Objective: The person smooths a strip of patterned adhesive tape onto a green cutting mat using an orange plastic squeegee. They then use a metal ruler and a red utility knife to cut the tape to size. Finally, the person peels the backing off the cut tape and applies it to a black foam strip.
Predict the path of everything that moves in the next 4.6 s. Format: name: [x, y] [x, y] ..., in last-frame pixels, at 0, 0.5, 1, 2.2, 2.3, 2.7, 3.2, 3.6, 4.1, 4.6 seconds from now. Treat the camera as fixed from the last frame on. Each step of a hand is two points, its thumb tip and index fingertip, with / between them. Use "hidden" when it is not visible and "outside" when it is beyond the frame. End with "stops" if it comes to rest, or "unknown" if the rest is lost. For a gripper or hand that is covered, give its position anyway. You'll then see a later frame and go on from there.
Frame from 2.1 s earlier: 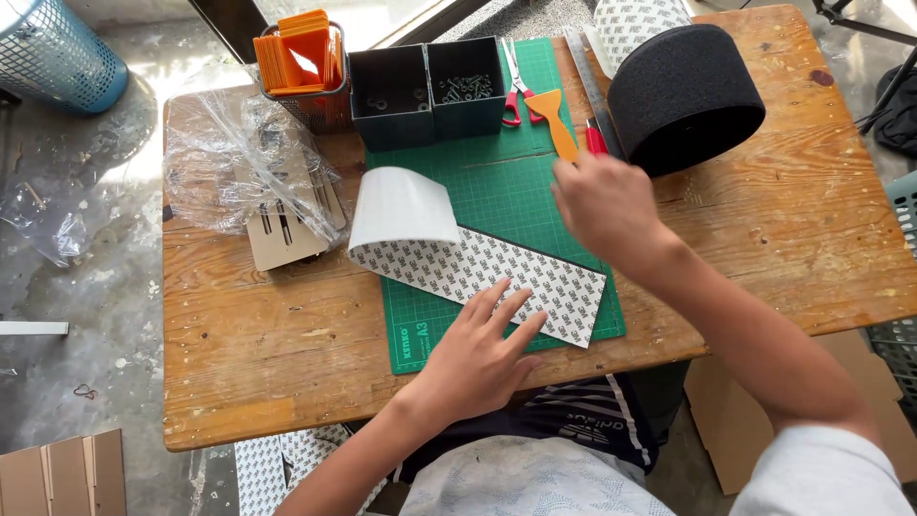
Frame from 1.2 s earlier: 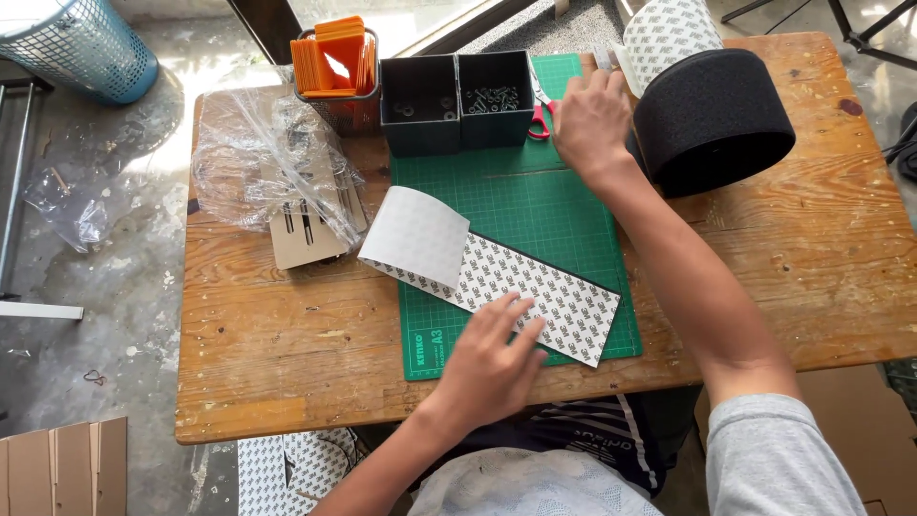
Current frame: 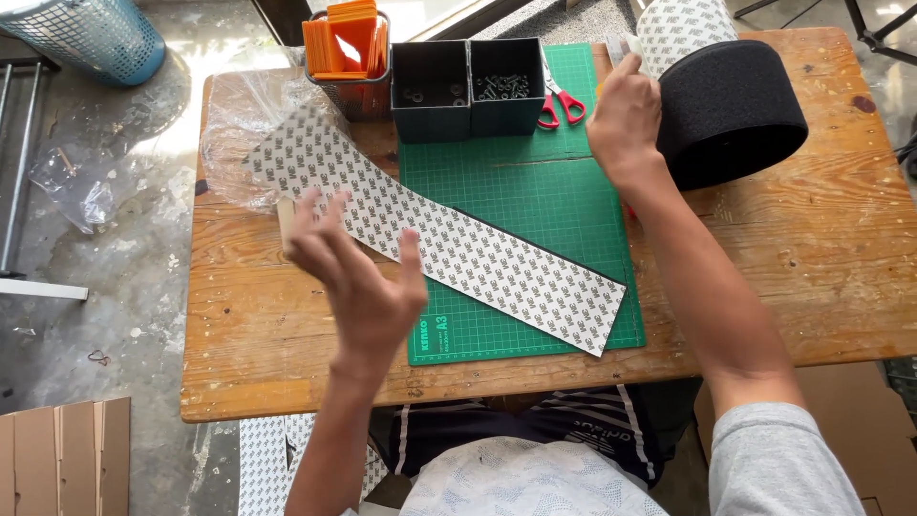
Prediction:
patterned adhesive tape strip on black foam: [418, 232] [420, 232] [419, 232] [413, 269] stops
orange plastic squeegee: hidden [610, 260] [633, 299] [491, 262] [470, 260] [430, 245] [589, 277] [629, 312] [591, 305] [517, 303]
left hand: [411, 230]/[347, 194] [624, 371]/[623, 338] [639, 393]/[634, 334] [640, 395]/[623, 354] [639, 396]/[622, 356] [635, 395]/[628, 354] [647, 390]/[638, 340] [645, 412]/[642, 351] [639, 419]/[634, 356] [627, 416]/[625, 359]
right hand: [604, 108]/[623, 71] [621, 271]/[619, 255] [650, 320]/[630, 304] [506, 252]/[492, 266] [494, 248]/[476, 261] [452, 238]/[437, 248] [590, 287]/[580, 281] [633, 325]/[619, 322] [619, 315]/[605, 325] [522, 310]/[532, 313]

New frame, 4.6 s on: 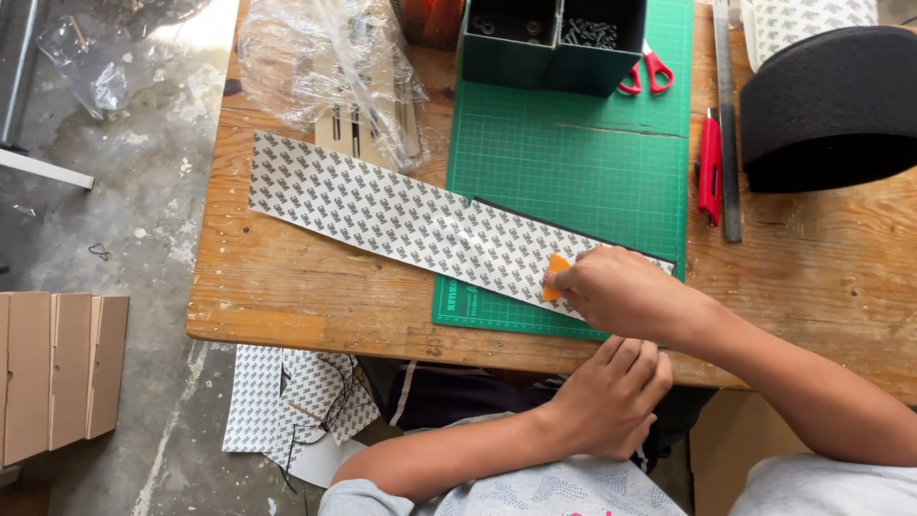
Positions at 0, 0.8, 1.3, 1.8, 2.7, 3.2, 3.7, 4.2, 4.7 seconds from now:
patterned adhesive tape strip on black foam: [456, 236] [456, 236] [456, 236] [456, 236] [456, 236] [456, 236] [456, 236] [456, 236] [507, 283]
orange plastic squeegee: [559, 280] [466, 263] [466, 242] [662, 311] [617, 315] [553, 296] [440, 292] [599, 244] [714, 308]
left hand: [648, 416]/[662, 359] [636, 427]/[659, 360] [643, 426]/[658, 374] [674, 423]/[686, 378] [652, 420]/[663, 373] [639, 412]/[666, 379] [639, 409]/[668, 378] [560, 304]/[576, 277] [544, 257]/[521, 234]
right hand: [560, 287]/[567, 292] [483, 253]/[481, 269] [464, 256]/[453, 246] [670, 327]/[649, 315] [646, 338]/[639, 342] [589, 315]/[566, 318] [463, 282]/[460, 295] [587, 252]/[569, 230] [702, 320]/[684, 288]

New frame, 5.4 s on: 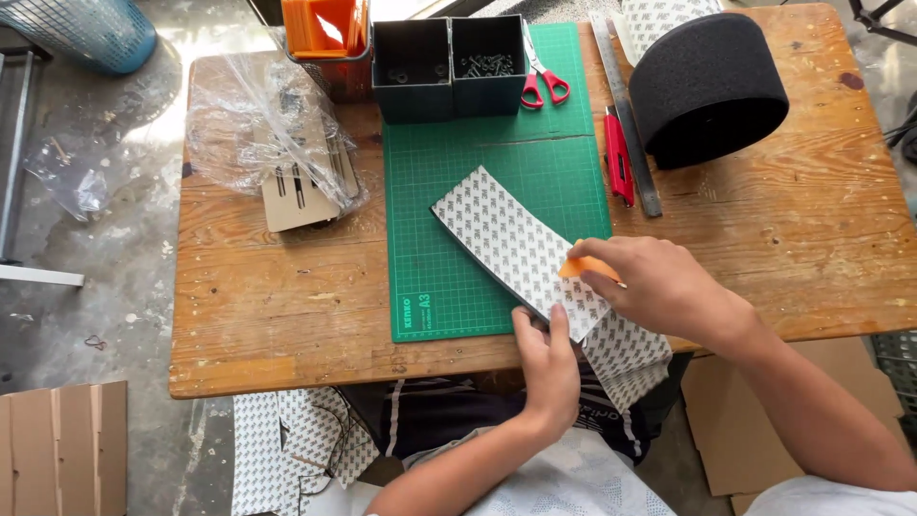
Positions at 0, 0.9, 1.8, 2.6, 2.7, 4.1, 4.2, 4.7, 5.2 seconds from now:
patterned adhesive tape strip on black foam: [562, 294] [524, 286] stops
orange plastic squeegee: [587, 267] [534, 241] [491, 159] [501, 240] [474, 228] [500, 274] [486, 269] [424, 220] [410, 177]
left hand: [562, 303]/[552, 300] [575, 365]/[566, 304] [563, 363]/[556, 303] [565, 374]/[559, 327] [562, 375]/[554, 326] [555, 379]/[555, 334] [554, 379]/[553, 331] [552, 378]/[545, 322] [547, 375]/[546, 316]
right hand: [581, 275]/[576, 258] [529, 241]/[530, 243] [484, 169]/[486, 164] [501, 243]/[502, 257] [489, 226]/[501, 247] [522, 285]/[505, 289] [516, 276]/[504, 285] [449, 214]/[446, 225] [413, 190]/[407, 188]

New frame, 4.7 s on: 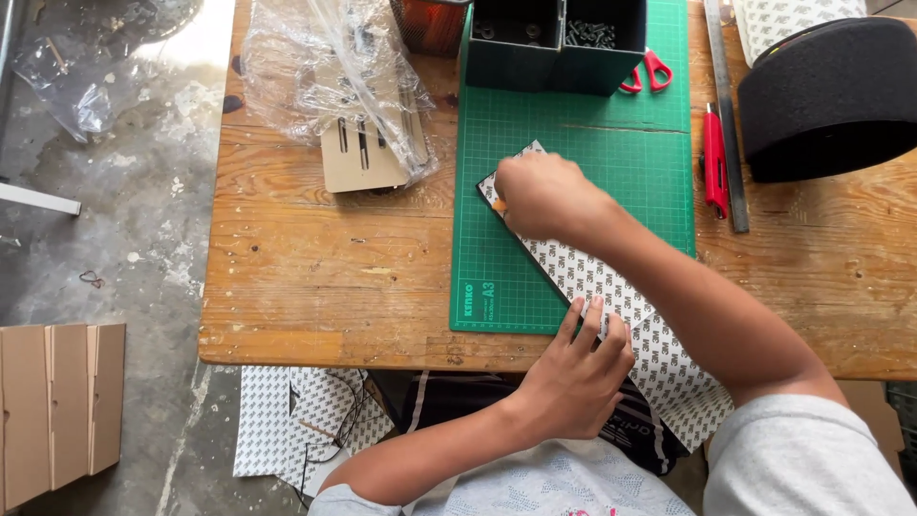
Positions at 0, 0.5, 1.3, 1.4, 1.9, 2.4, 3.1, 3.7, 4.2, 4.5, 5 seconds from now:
orange plastic squeegee: [500, 205] [496, 155] [594, 317] [579, 300] [543, 230] [498, 144] [610, 320] [547, 257] [529, 198] [516, 154] [639, 294]
left hand: [619, 392]/[623, 335] [617, 390]/[629, 329] [644, 429]/[648, 365] [650, 430]/[642, 372] [646, 430]/[637, 354] [623, 399]/[625, 350] [642, 427]/[653, 374] [661, 422]/[638, 372] [657, 415]/[636, 341] [653, 408]/[637, 339] [665, 396]/[649, 324]
right hand: [530, 202]/[524, 214] [498, 171]/[488, 167] [615, 347]/[599, 339] [604, 338]/[585, 323] [521, 218]/[512, 232] [493, 156]/[486, 153] [630, 348]/[612, 344] [566, 291]/[550, 283] [486, 164]/[481, 164] [511, 166]/[501, 161] [651, 319]/[641, 315]

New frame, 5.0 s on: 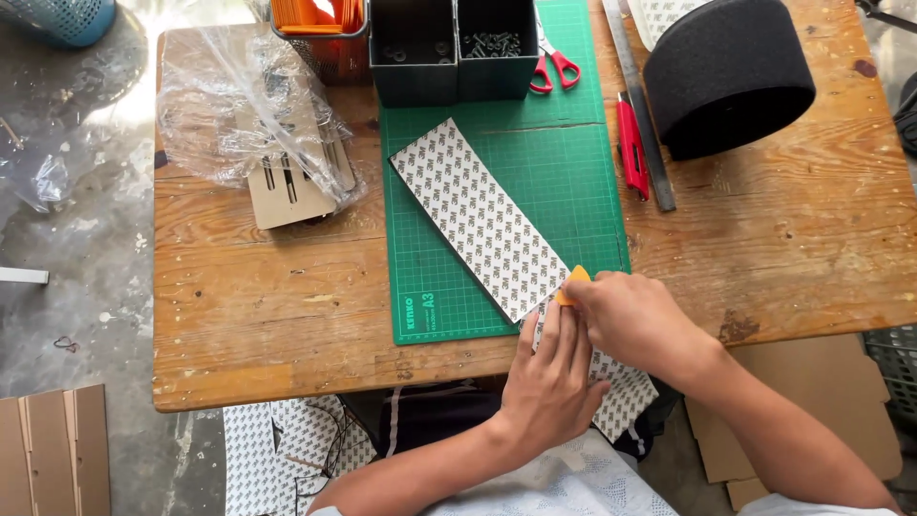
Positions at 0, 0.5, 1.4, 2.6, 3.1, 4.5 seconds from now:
patterned adhesive tape strip on black foam: [527, 280] [527, 280] [527, 280] [579, 243] [639, 256] [639, 256]
orange plastic squeegee: [575, 287] [577, 276] [436, 124] [586, 279] [590, 269] [485, 292]
left hand: [609, 384]/[584, 315] [607, 378]/[583, 310] [545, 337]/[552, 300] [582, 342]/[563, 287] [581, 337]/[563, 285] [576, 345]/[567, 301]
right hand: [588, 310]/[580, 307] [582, 288]/[574, 280] [455, 127]/[443, 124] [592, 287]/[580, 290] [594, 276]/[581, 276] [585, 342]/[564, 273]

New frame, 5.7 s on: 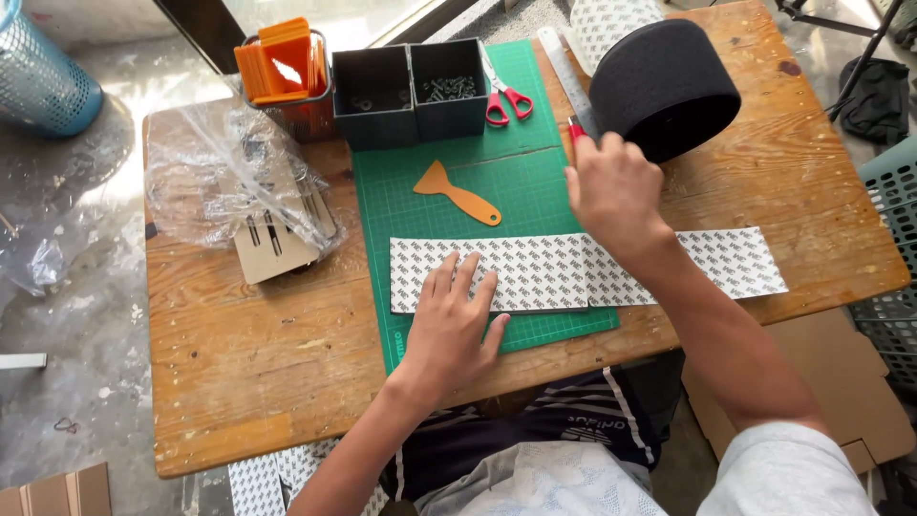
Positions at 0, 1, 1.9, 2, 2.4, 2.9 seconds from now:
patterned adhesive tape strip on black foam: [587, 271] [587, 271] [586, 281] [584, 285] [571, 281] [567, 284]
red-handled scissors: [500, 89] [492, 83] [563, 104] [552, 103] [480, 57] [478, 54]
left hand: [504, 317]/[492, 275] [522, 292]/[527, 238] [527, 290]/[534, 246] [527, 292]/[535, 248] [527, 294]/[528, 246] [526, 296]/[526, 249]
right hand: [567, 179]/[585, 162] [487, 109]/[515, 92] [576, 101]/[582, 114] [539, 102]/[552, 105] [447, 77]/[482, 66] [467, 65]/[479, 54]

